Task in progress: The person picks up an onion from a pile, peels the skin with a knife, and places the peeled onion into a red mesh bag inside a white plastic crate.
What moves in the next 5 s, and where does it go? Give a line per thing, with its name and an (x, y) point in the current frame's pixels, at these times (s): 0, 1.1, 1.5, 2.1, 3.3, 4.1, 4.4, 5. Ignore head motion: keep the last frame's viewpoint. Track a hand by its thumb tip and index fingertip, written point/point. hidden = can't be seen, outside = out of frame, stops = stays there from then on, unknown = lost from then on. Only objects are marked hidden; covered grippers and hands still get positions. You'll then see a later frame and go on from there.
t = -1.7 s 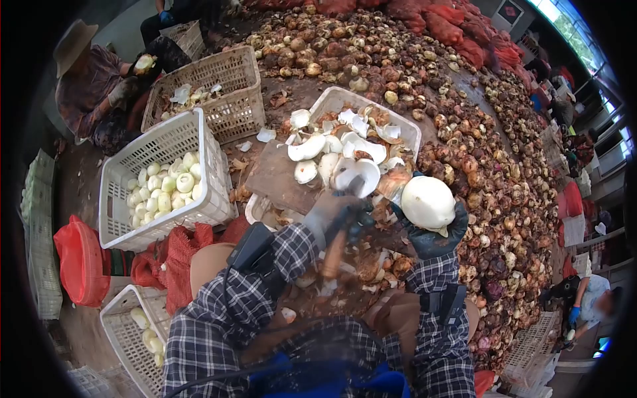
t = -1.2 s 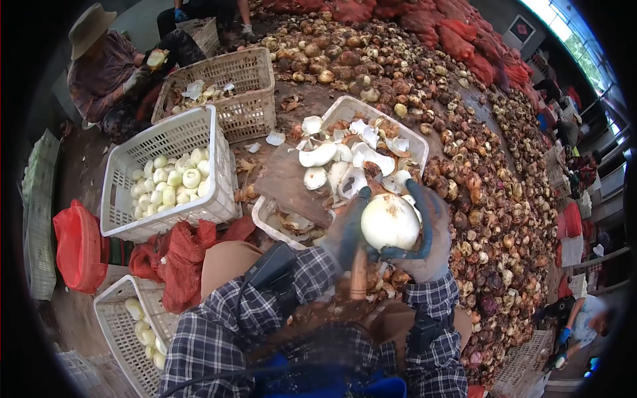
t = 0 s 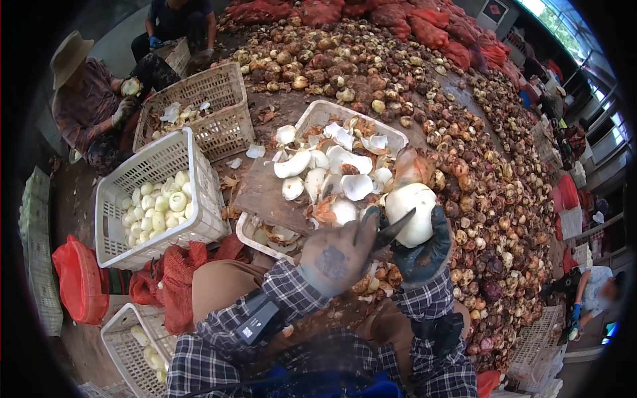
large white onion: (411, 213) (400, 223) (401, 221) (390, 233) (392, 225) (392, 237) (398, 228) (367, 244)
wooden-handled knife: (383, 237) (369, 221) (365, 227) (345, 226) (356, 233) (336, 232) (338, 207) (332, 204)
left hand: (360, 252)/(372, 215) (350, 244)/(370, 197) (338, 247)/(357, 199) (339, 246)/(346, 220) (338, 256)/(349, 212) (341, 249)/(348, 247) (360, 225)/(358, 218) (342, 209)/(351, 204)
right hand: (441, 212)/(417, 193) (413, 234)/(405, 202) (395, 239)/(410, 197) (396, 244)/(392, 211) (379, 239)/(402, 203) (414, 236)/(388, 213) (422, 221)/(399, 203) (361, 268)/(373, 197)

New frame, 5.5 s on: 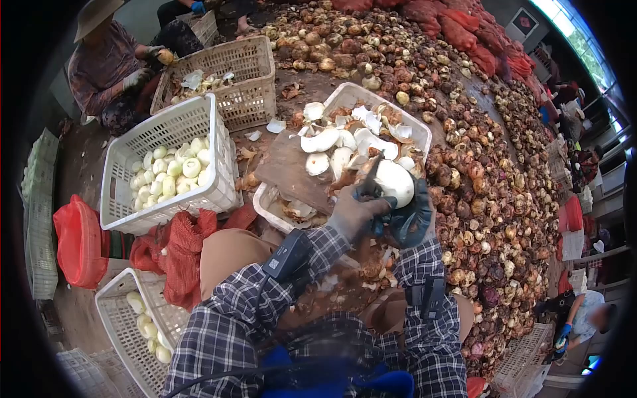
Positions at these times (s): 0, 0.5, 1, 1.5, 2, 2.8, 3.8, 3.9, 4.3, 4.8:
large white onion: (393, 184) (406, 193) (410, 219) (419, 214) (409, 222) (408, 208) (431, 205) (430, 206) (427, 217) (525, 274)
wooden-handled knife: (368, 180) (371, 172) (392, 211) (374, 187) (386, 206) (360, 164) (395, 212) (393, 212) (375, 187) (374, 186)
left hand: (395, 206)/(389, 193) (396, 192)/(390, 179) (400, 229)/(405, 181) (391, 204)/(391, 166) (385, 227)/(392, 189) (380, 184)/(377, 177) (375, 232)/(386, 192) (378, 232)/(388, 190) (373, 211)/(374, 176) (387, 198)/(387, 183)
right hand: (420, 182)/(397, 169) (430, 197)/(417, 172) (418, 224)/(411, 195) (437, 218)/(422, 187) (392, 237)/(413, 192) (416, 221)/(419, 184) (450, 211)/(440, 181) (442, 213)/(443, 180) (404, 231)/(451, 178) (552, 286)/(531, 244)

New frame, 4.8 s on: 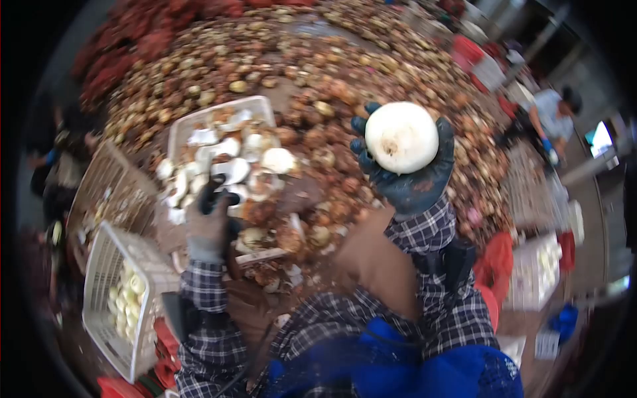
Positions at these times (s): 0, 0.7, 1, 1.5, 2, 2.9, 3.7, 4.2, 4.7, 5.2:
wooden-handled knife: (210, 193) (221, 195) (229, 203) (243, 199) (241, 187) (250, 186) (245, 185) (207, 187) (261, 215) (232, 214)
large brown-skinned onion: hidden hidden hidden hidden hidden hidden (358, 139) (266, 177) (280, 189) (265, 195)
left hand: (224, 193)/(221, 181) (239, 197)/(237, 188) (244, 205)/(244, 198) (256, 203)/(259, 202) (255, 189)/(253, 189) (268, 189)/(256, 190) (254, 186)/(247, 169) (226, 189)/(220, 183) (264, 216)/(255, 205) (245, 218)/(245, 212)
right hand: (448, 121)/(379, 106) (516, 300)/(515, 299) (505, 243)/(503, 234) (351, 180)/(352, 171) (313, 186)/(311, 172) (303, 224)/(308, 202) (373, 127)/(357, 127) (265, 198)/(266, 158) (286, 203)/(278, 160) (272, 213)/(262, 171)

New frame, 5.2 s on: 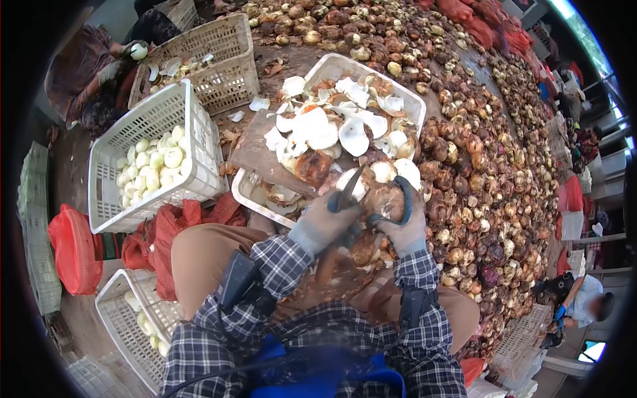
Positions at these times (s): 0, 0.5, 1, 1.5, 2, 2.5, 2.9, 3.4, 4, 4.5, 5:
wooden-handled knife: (346, 195) (348, 196) (347, 203) (352, 220) (340, 206) (343, 178) (352, 184) (357, 205) (366, 213) (368, 210) hidden
large brown-skinned onion: (384, 202) (382, 208) (383, 213) (382, 211) (380, 207) (367, 196) (374, 199) (388, 205) (381, 202) stops
left hand: (358, 212)/(357, 202) (371, 212)/(354, 180) (346, 224)/(338, 187) (344, 241)/(341, 214) (343, 229)/(339, 200) (350, 193)/(344, 183) (358, 198)/(354, 184) (352, 225)/(352, 197) (359, 236)/(352, 206) (358, 234)/(352, 213) (357, 229)/(350, 211)
right hand: (376, 221)/(399, 180) (367, 230)/(395, 177) (370, 232)/(396, 189) (370, 231)/(396, 188) (369, 226)/(392, 181) (409, 209)/(406, 190) (400, 215)/(405, 195) (414, 202)/(410, 187) (398, 197)/(404, 181) stops

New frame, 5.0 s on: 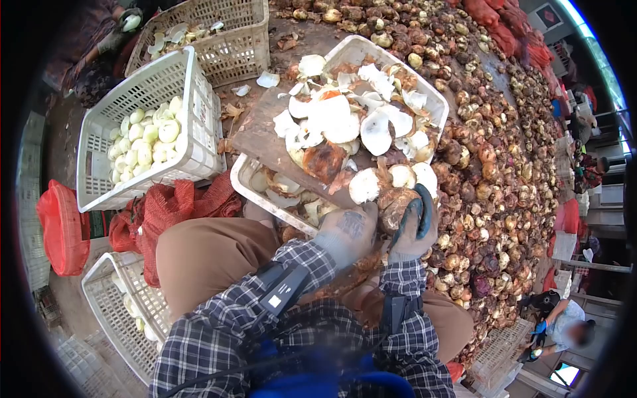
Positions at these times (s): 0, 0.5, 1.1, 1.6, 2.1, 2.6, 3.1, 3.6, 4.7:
wooden-handled knife: hidden hidden hidden hidden (363, 207) (381, 192) (369, 217) (380, 226) hidden
large brown-skinned onion: (398, 208) (400, 202) (402, 201) (395, 219) (404, 221) (401, 214) stops
left hand: (366, 235)/(361, 214) (373, 231)/(367, 211) (366, 236)/(359, 219) (367, 233)/(361, 220) (373, 220)/(358, 208) (389, 208)/(375, 194) (369, 234)/(363, 213) (376, 249)/(368, 227) (369, 243)/(362, 224)
right hand: (414, 206)/(423, 190) (417, 198)/(422, 186) (421, 186)/(422, 182) (404, 215)/(419, 204) (426, 205)/(435, 207) (419, 204)/(423, 197) (431, 205)/(424, 197) stops

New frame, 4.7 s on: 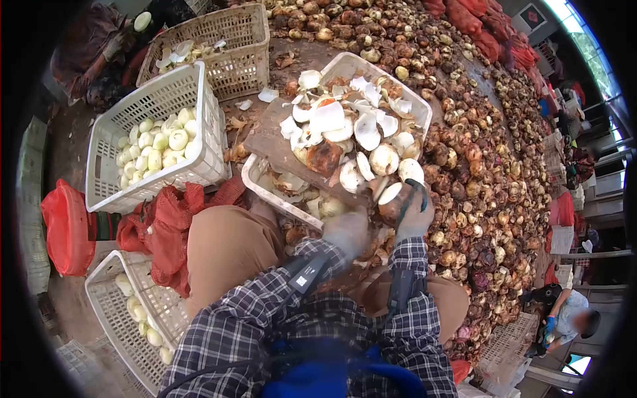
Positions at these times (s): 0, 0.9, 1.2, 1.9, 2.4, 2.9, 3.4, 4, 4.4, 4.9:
wooden-handled knife: hidden (386, 180) (427, 149) (425, 186) (435, 207) (441, 200) (443, 208) (444, 219) (440, 203) (429, 198)
large brown-skinned onion: (396, 203) (454, 208) (452, 186) (471, 195) (472, 195) (472, 197) (475, 197) (475, 192) (468, 193) (468, 194)
left hand: (367, 229)/(360, 214) (398, 198)/(398, 193) (440, 170)/(432, 166) (422, 215)/(430, 185) (408, 227)/(428, 199) (423, 228)/(436, 201) (420, 236)/(432, 211) (415, 240)/(433, 201) (402, 211)/(426, 177) (400, 212)/(417, 173)
right hand: (416, 191)/(415, 186) (491, 220)/(460, 185) (494, 199)/(464, 170) (470, 222)/(487, 171) (469, 220)/(490, 176) (451, 217)/(494, 174) (479, 219)/(494, 175) (496, 213)/(486, 188) (491, 205)/(479, 181) (492, 202)/(478, 180)

